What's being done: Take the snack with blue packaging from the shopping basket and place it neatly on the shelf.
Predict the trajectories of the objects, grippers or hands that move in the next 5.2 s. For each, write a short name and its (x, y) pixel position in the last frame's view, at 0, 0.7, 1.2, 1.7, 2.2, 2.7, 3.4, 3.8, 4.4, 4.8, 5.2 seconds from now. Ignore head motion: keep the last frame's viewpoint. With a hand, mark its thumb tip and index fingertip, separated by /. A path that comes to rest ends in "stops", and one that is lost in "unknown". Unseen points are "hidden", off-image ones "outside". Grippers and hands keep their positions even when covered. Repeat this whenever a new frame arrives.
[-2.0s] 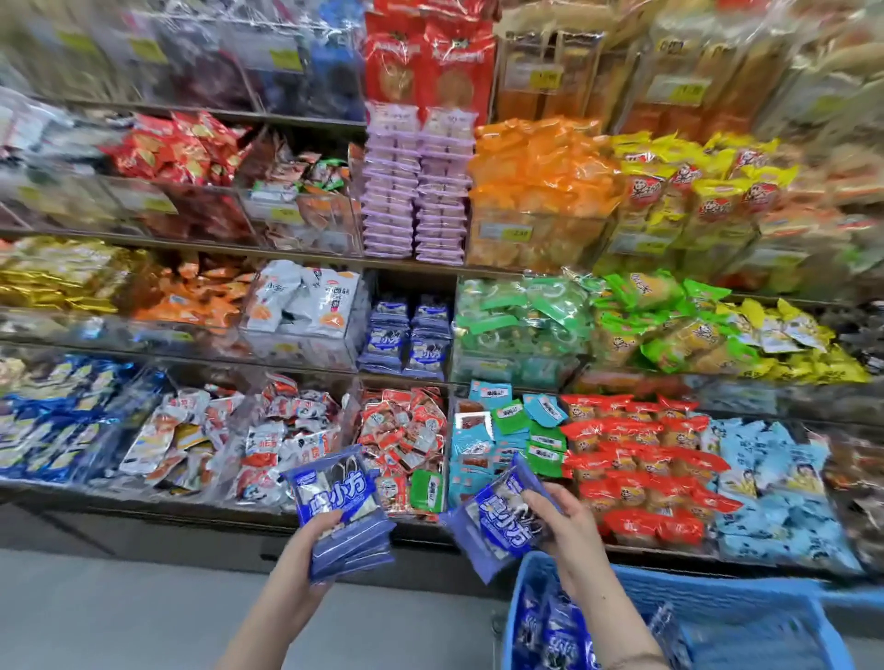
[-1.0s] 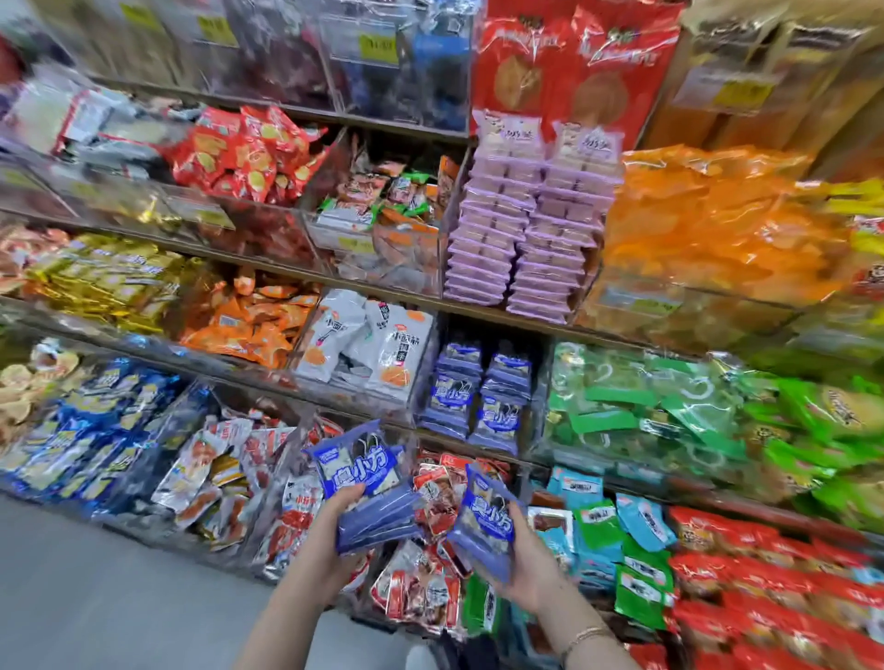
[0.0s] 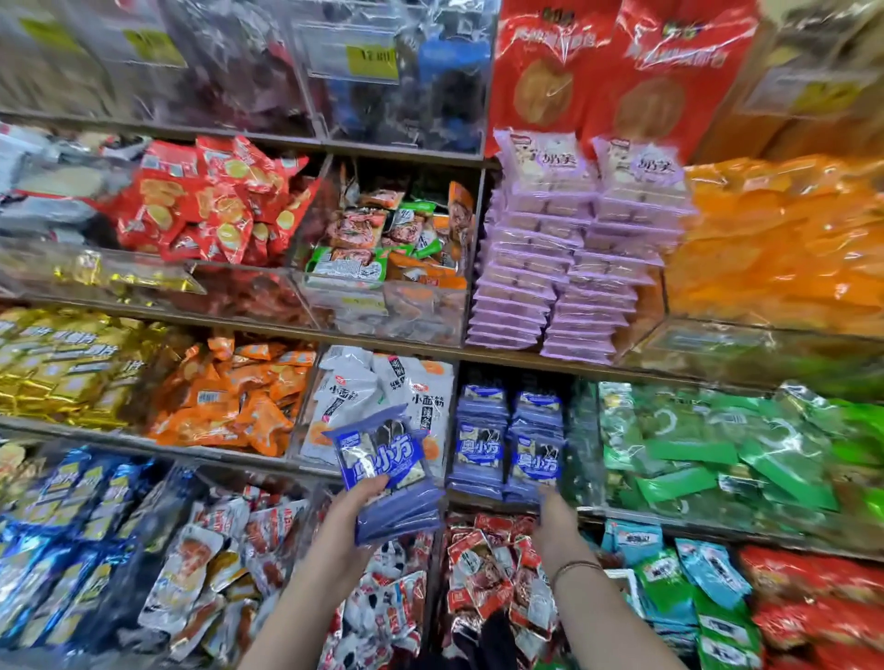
stack of blue snack packets: (387, 472) (395, 445) (432, 462) (390, 442) (391, 441) (387, 441) (403, 450) (402, 450) (413, 448) (480, 451) (498, 404)
blue snack packet: hidden hidden (465, 452) (493, 393) (489, 393) (483, 389) (483, 389) (483, 389) (483, 389) (483, 389) hidden
blue snack packet: hidden hidden hidden hidden hidden hidden (530, 433) (539, 407) (543, 399) stops
left hand: (394, 486)/(400, 483) (409, 461)/(415, 464) (432, 449)/(418, 445) (390, 436)/(400, 443) (388, 438)/(388, 446) (388, 436)/(387, 447) (376, 431)/(373, 438) (377, 432)/(376, 439) (396, 426)/(396, 431) (452, 433)/(439, 416) (449, 460)/(432, 422)
right hand: (534, 493)/(543, 499) (550, 471)/(530, 474) (469, 466)/(483, 460) (504, 401)/(505, 400) (507, 396)/(515, 393) (402, 455)/(421, 453) (541, 463)/(544, 462) (558, 415)/(550, 418) (456, 456)/(453, 455) (487, 477)/(489, 467) (512, 411)/(514, 411)

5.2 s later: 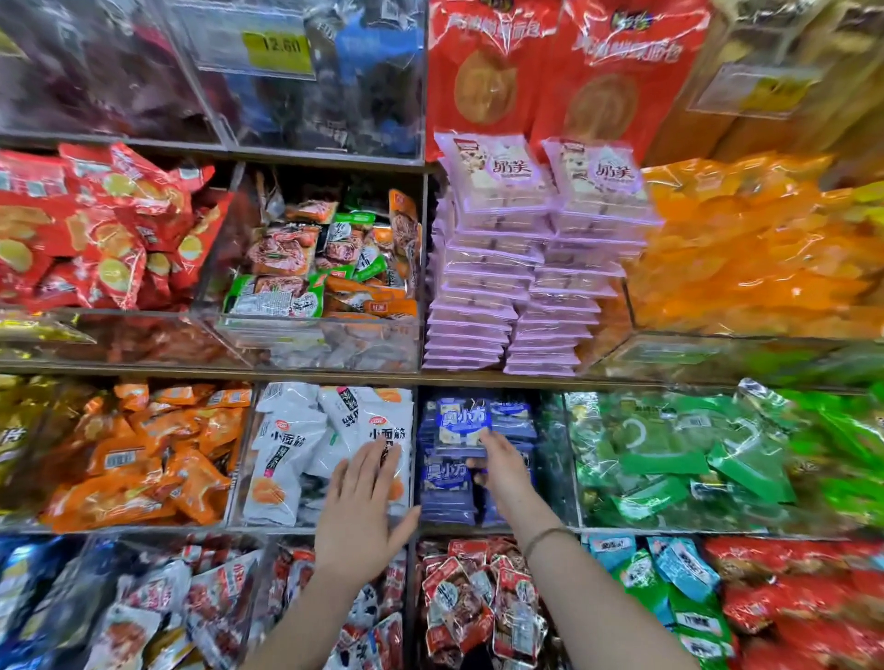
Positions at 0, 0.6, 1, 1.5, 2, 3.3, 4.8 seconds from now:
stack of blue snack packets: (463, 426) (451, 411) (446, 410) (455, 405) (455, 405) hidden hidden
left hand: (416, 501)/(394, 456) (416, 505)/(395, 453) (416, 503)/(397, 455) (446, 603)/(422, 586) outside outside outside
right hand: (479, 433)/(480, 430) (453, 446)/(454, 446) (450, 433)/(446, 424) (519, 566)/(518, 566) outside outside outside

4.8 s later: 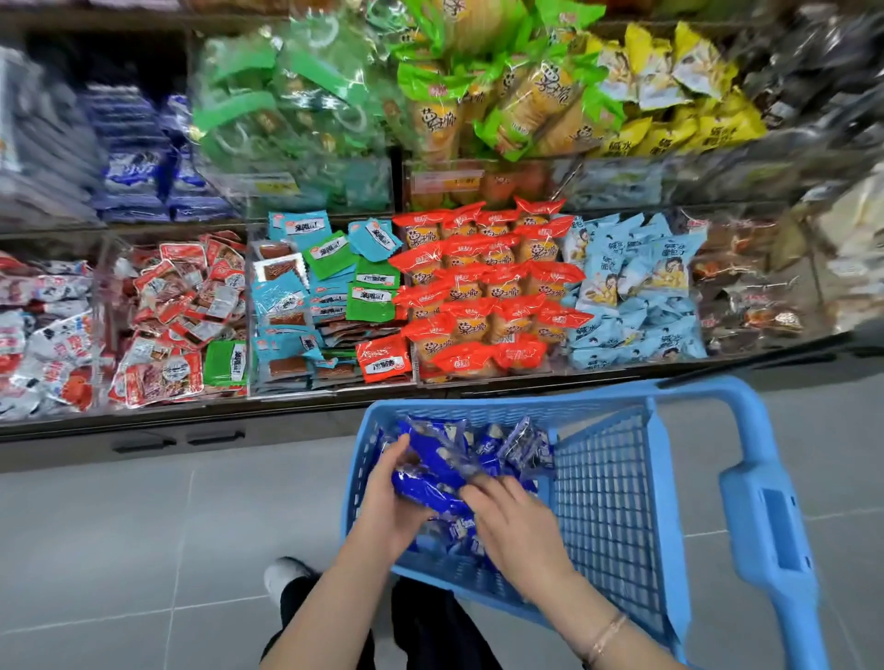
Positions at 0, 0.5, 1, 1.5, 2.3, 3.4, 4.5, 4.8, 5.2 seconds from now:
stack of blue snack packets: (431, 472) (391, 488) (383, 522) (388, 509) (13, 456) outside outside outside outside
small bunch of blue snack packets: hidden (496, 476) (431, 483) (448, 496) (192, 437) (87, 139) (160, 88) (166, 88) (89, 41)
left hand: (415, 438)/(442, 441) (360, 438)/(377, 419) (373, 436)/(402, 418) (413, 413)/(399, 393) (32, 422)/(71, 396) outside outside outside outside
right hand: (477, 534)/(460, 490) (509, 451)/(522, 423) (440, 489)/(426, 465) (430, 498)/(421, 477) (233, 449)/(230, 435) (117, 175)/(134, 165) (165, 110)/(193, 149) (188, 73)/(215, 117) (86, 88)/(109, 117)

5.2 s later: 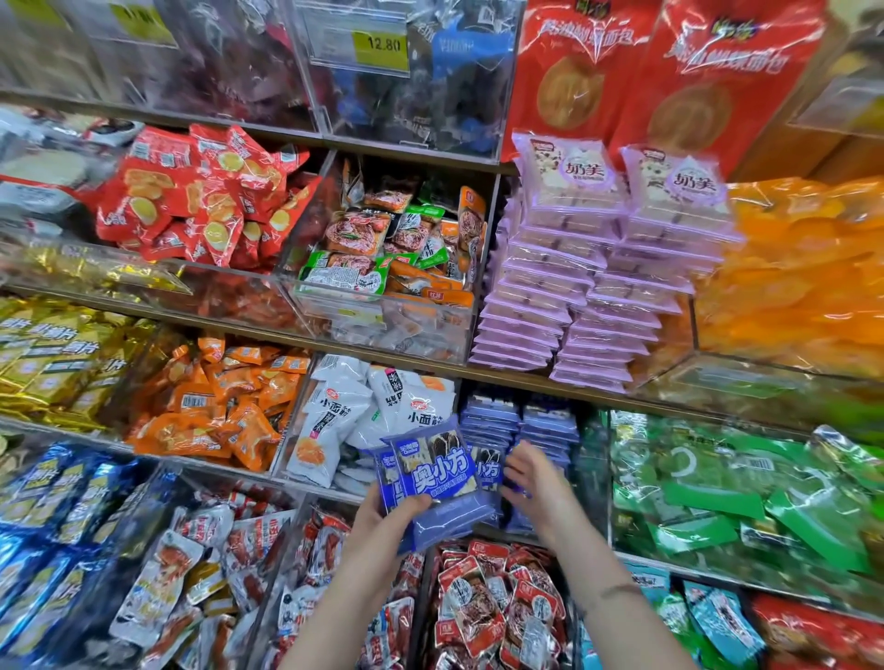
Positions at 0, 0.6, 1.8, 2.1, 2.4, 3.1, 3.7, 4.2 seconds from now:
stack of blue snack packets: (435, 483) (394, 491) (490, 490) (549, 429) (555, 413) (558, 411) (570, 425) (570, 425)
blue snack packet: hidden (509, 430) (491, 400) stops
white snack pouch with orange print: (425, 407) (425, 407) (425, 407) (425, 407) (425, 407) (425, 407) (381, 468) (391, 448)
left hand: (432, 503)/(419, 477) (391, 478)/(371, 463) (425, 470)/(415, 469) (402, 493)/(380, 481) (402, 492)/(380, 483) (404, 495)/(382, 484) (408, 586)/(386, 537) (418, 522)/(390, 470)
right hand: (518, 440)/(506, 447) (525, 452)/(528, 446) (508, 506)/(505, 500) (558, 444)/(552, 441) (576, 431)/(570, 426) (538, 427)/(528, 432) (568, 663)/(559, 666) (549, 609)/(537, 596)

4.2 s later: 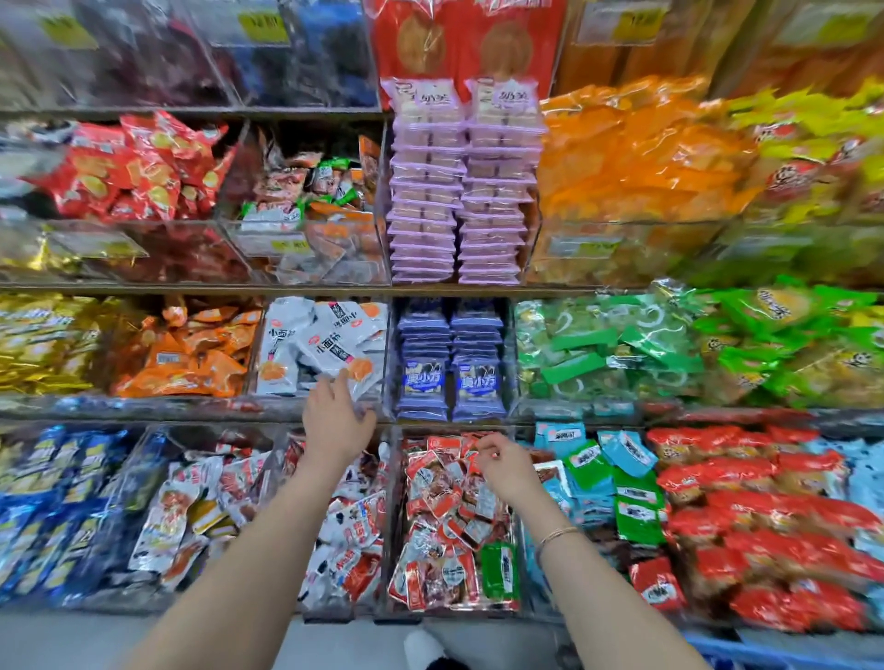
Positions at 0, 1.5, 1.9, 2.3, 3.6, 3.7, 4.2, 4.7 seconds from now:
left hand: (368, 407)/(341, 374) outside outside outside outside outside outside outside
right hand: (480, 452)/(472, 448) outside outside outside outside outside outside outside

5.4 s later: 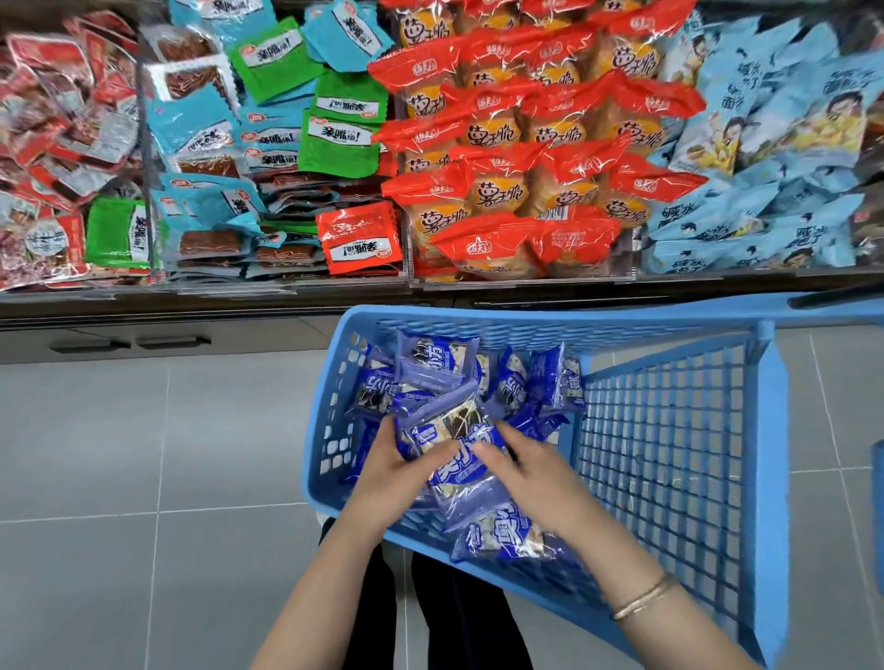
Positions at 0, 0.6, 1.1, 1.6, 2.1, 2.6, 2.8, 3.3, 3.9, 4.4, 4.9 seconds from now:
stack of blue snack packets: (450, 445) (320, 475) (33, 629) outside outside outside outside outside outside outside outside
blue snack packet: (510, 472) (528, 467) (227, 521) outside outside outside outside outside outside stops
left hand: (465, 441)/(426, 407) (306, 465)/(306, 446) (61, 562)/(16, 551) outside outside outside outside outside outside outside outside
right hand: (477, 441)/(486, 414) (553, 476)/(543, 429) (258, 526)/(229, 474) outside outside outside outside outside outside outside outside

